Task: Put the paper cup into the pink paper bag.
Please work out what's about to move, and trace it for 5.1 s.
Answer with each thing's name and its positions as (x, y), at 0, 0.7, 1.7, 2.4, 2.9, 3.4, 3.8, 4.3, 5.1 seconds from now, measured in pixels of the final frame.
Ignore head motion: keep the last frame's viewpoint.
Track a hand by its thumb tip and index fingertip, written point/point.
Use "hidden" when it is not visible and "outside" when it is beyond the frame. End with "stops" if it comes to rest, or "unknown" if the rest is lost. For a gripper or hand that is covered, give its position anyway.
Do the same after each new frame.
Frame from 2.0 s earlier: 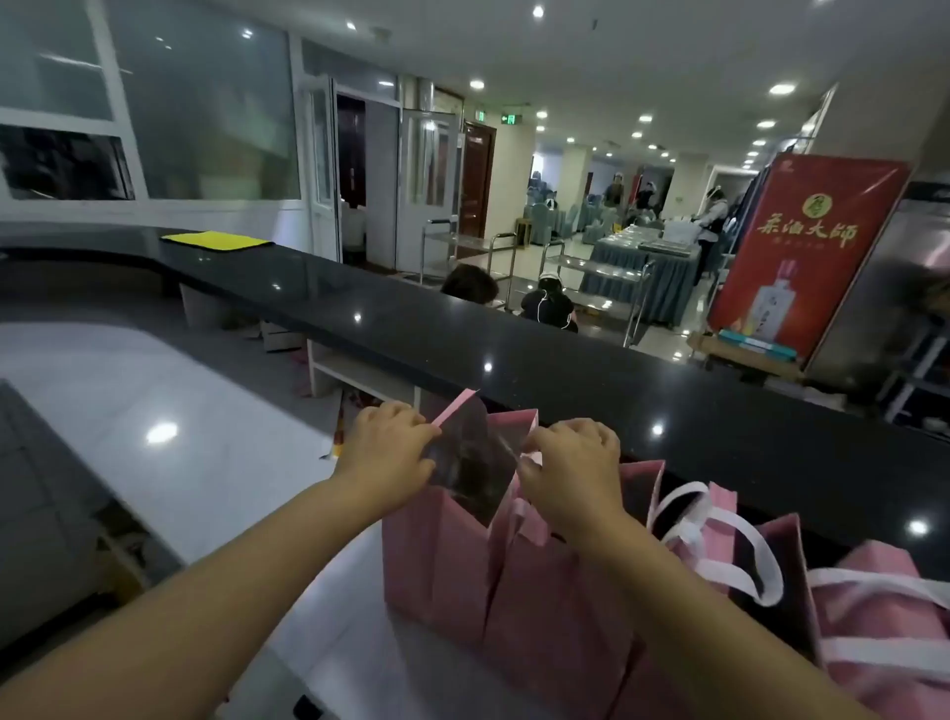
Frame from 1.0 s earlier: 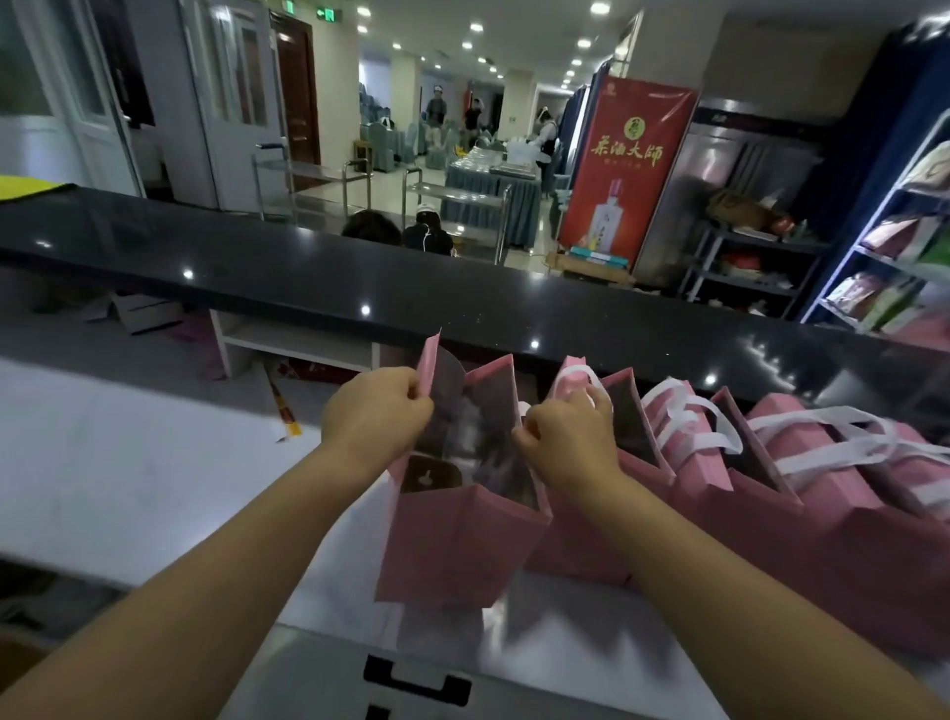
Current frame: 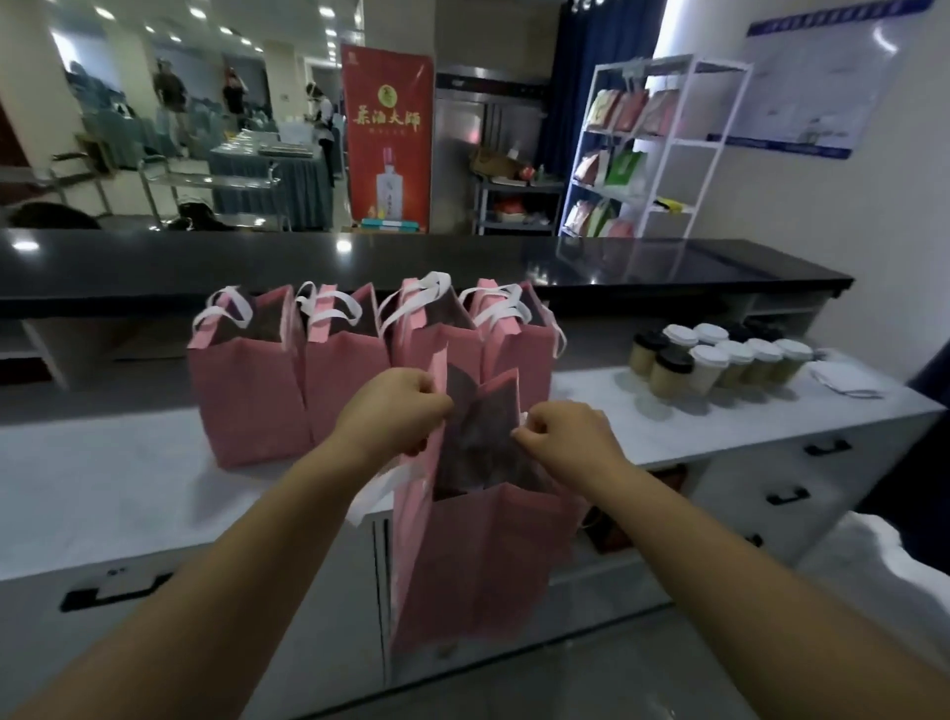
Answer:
pink paper bag with white handles: (478, 520) (653, 403) (629, 327) (633, 332) (624, 331) (614, 324) (612, 323) (615, 318) (627, 325)
brown paper cup with black lid: (669, 373) (669, 373) (669, 373) (667, 362) (651, 255) (594, 330) (590, 348) (590, 349) (611, 328)
left hand: (439, 407)/(433, 421) (614, 341)/(615, 348) (594, 290)/(597, 294) (604, 293)/(603, 292) (591, 290)/(596, 282) (572, 293)/(572, 283) (566, 297)/(565, 288) (573, 294)/(583, 286) (594, 291)/(602, 294)
right hand: (514, 423)/(540, 448) (707, 365)/(719, 382) (666, 303)/(671, 314) (675, 353)/(674, 336) (657, 260)/(657, 221) (606, 329)/(581, 306) (600, 347)/(575, 328) (599, 352)/(573, 334) (649, 342)/(631, 320)

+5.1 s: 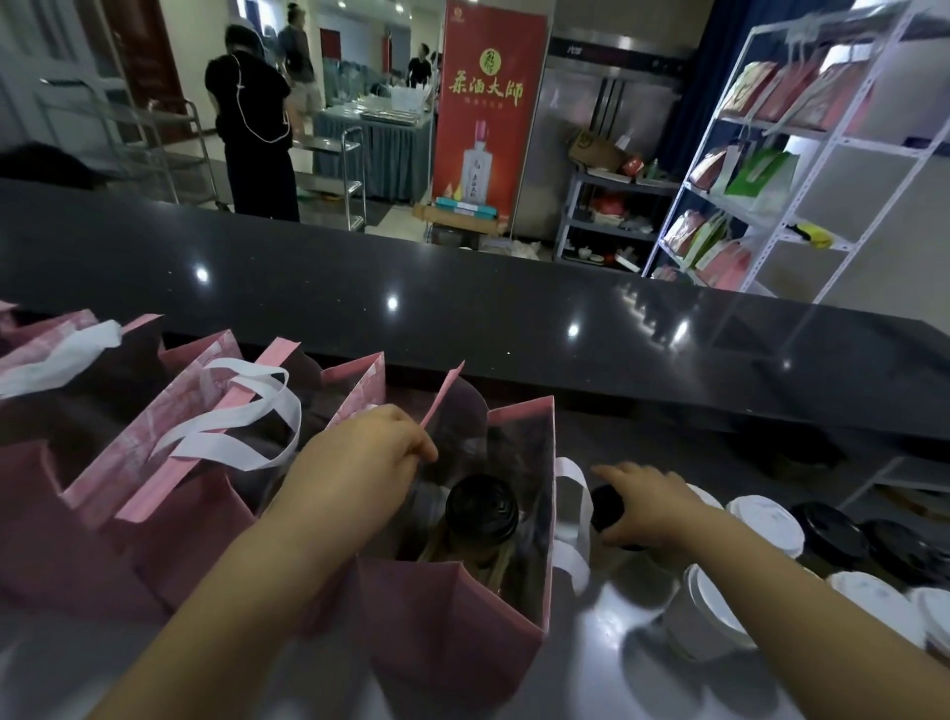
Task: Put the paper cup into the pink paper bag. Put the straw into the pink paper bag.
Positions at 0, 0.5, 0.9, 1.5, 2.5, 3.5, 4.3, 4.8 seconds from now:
pink paper bag with white handles: (463, 552) (454, 561) (455, 572) (444, 554) (351, 510) stops
brown paper cup with black lid: (606, 509) (586, 429) (484, 457) (440, 585) hidden hidden hidden hidden
left hand: (413, 443)/(444, 448) (431, 558)/(444, 430) (420, 598)/(428, 426) (402, 599)/(399, 420) (746, 513)/(745, 458) (935, 515)/(915, 500) outside/(945, 510) outside/(944, 523)
right hand: (596, 539)/(591, 467) (582, 461)/(577, 377) (484, 493)/(453, 386) (442, 605)/(414, 529) (722, 499)/(704, 484) outside outside outside/(945, 577)

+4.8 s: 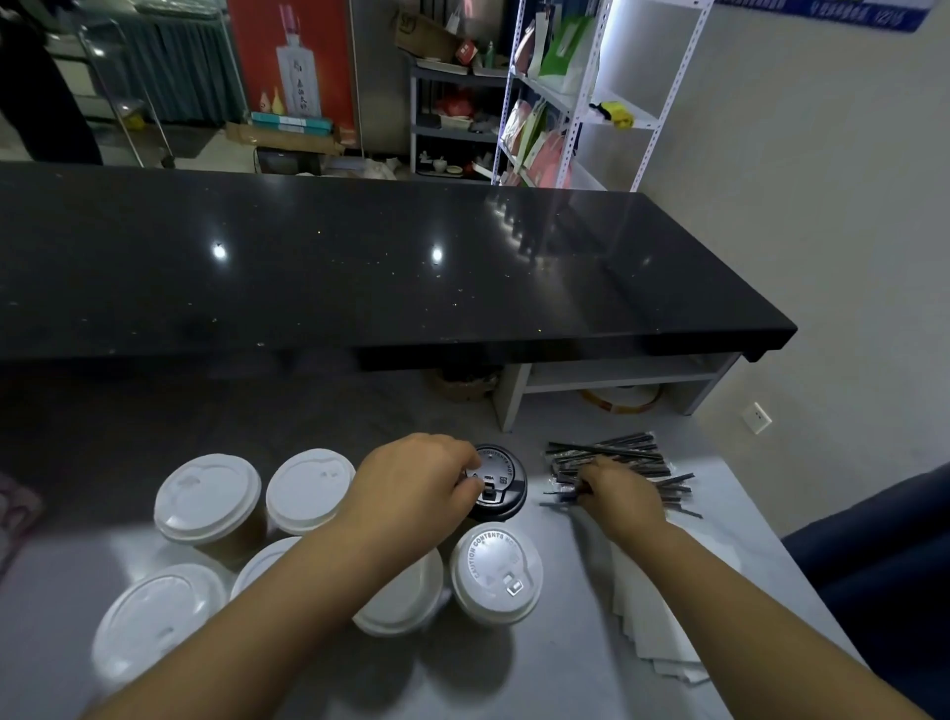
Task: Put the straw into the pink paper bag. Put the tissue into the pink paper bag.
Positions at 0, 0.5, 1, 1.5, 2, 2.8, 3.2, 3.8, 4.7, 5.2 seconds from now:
pink paper bag with white handles: (13, 517) (13, 517) (13, 517) (13, 517) (13, 517) outside outside outside hidden hidden
wrapped black straw: hidden (586, 460) (565, 435) (318, 394) outside outside outside hidden hidden hidden
white tissue: (661, 612) (661, 612) (661, 612) (661, 612) (661, 612) (661, 612) (661, 612) (661, 612) (685, 583) (721, 574)
left hand: (481, 467)/(485, 448) (453, 464)/(461, 450) (327, 460)/(341, 434) (276, 461)/(236, 325) outside outside outside (184, 517)/(201, 515) (634, 611)/(635, 589) (681, 616)/(671, 582)
right hand: (583, 491)/(582, 484) (578, 469)/(576, 461) (585, 448)/(584, 443) (337, 410)/(347, 408) outside outside outside (278, 495)/(266, 498) (671, 639)/(669, 618) (738, 570)/(756, 608)

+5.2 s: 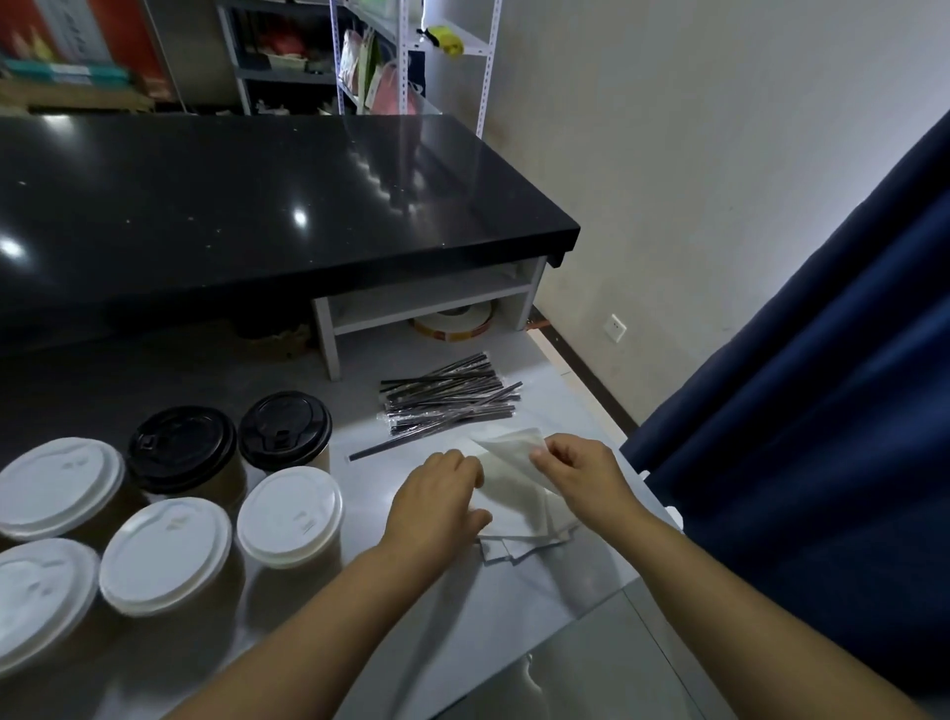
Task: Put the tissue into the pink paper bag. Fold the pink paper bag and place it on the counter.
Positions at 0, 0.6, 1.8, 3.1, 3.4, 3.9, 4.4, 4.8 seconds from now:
white tissue: (517, 457) (394, 371) hidden hidden hidden hidden hidden hidden
left hand: (487, 504)/(479, 476) (400, 375)/(405, 361) unknown
right hand: (532, 450)/(547, 478) (427, 381)/(428, 388) unknown

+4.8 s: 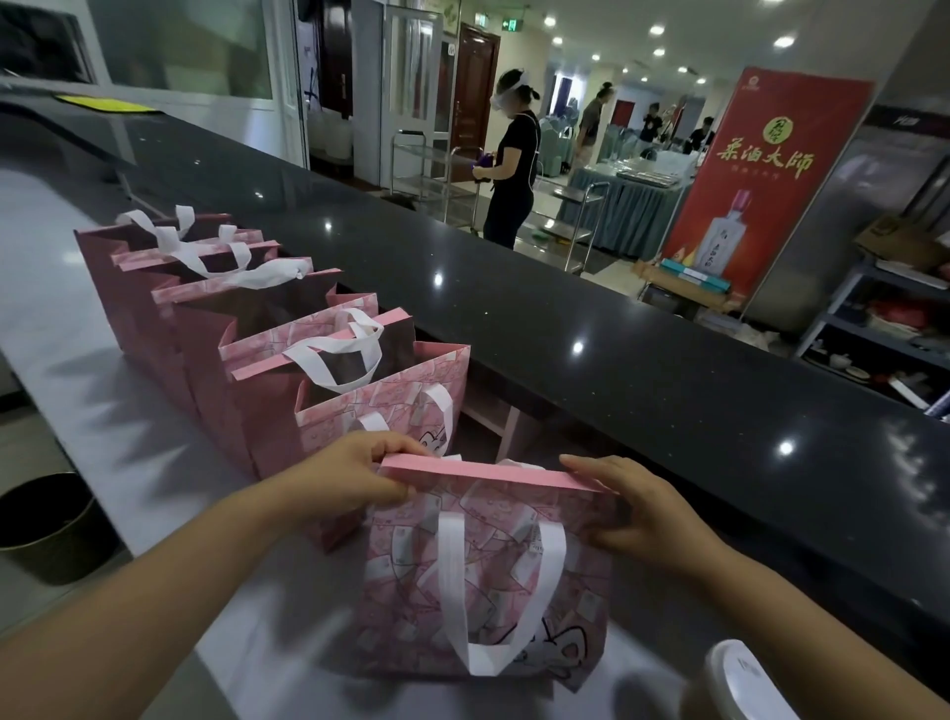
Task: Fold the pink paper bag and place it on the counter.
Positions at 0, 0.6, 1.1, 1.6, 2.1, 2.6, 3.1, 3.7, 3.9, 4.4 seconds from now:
pink paper bag with white handles: (487, 567) (480, 567) (501, 578) (503, 584) (501, 579) (494, 593) (463, 611) (460, 717) outside (463, 707)
left hand: (409, 495)/(436, 467) (426, 478)/(450, 464) (484, 500)/(485, 465) (500, 516)/(478, 505) (504, 504)/(481, 488) (492, 506)/(471, 484) (434, 522)/(408, 506) (446, 627)/(440, 583) (425, 683)/(453, 666) outside/(378, 691)
right hand: (584, 532)/(564, 458) (584, 536)/(550, 471) (552, 492)/(544, 474) (556, 498)/(545, 487) (529, 487)/(552, 485) (534, 473)/(575, 506) (524, 467)/(564, 502) (537, 665)/(554, 607) outside outside

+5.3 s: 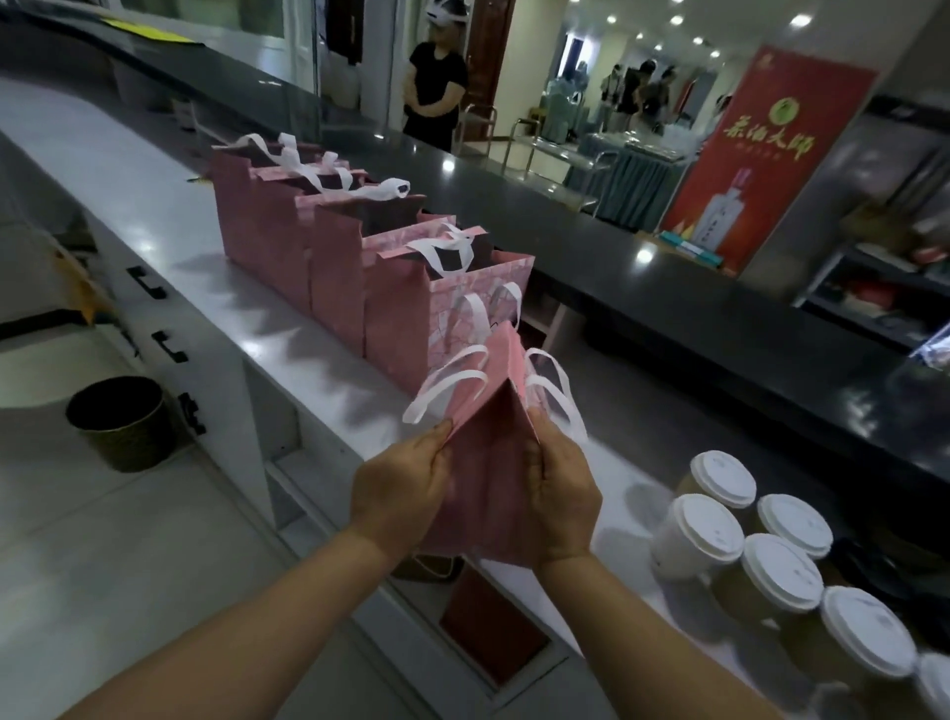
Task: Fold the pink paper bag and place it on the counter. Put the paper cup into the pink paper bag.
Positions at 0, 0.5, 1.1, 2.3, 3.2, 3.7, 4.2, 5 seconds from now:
pink paper bag with white handles: (490, 453) (178, 395) (34, 237) (241, 70) (337, 85) (327, 75) stops
left hand: (446, 446)/(452, 430) (42, 340)/(86, 334) outside (185, 21)/(200, 20) (297, 68)/(297, 73) (287, 64)/(290, 54) (260, 92)/(272, 70) (265, 135)/(262, 130)
right hand: (534, 437)/(531, 407) (181, 350)/(196, 359) (51, 201)/(47, 205) (223, 50)/(221, 40) (321, 76)/(317, 75) (308, 65)/(309, 69) (281, 64)/(281, 68) (273, 139)/(283, 150)

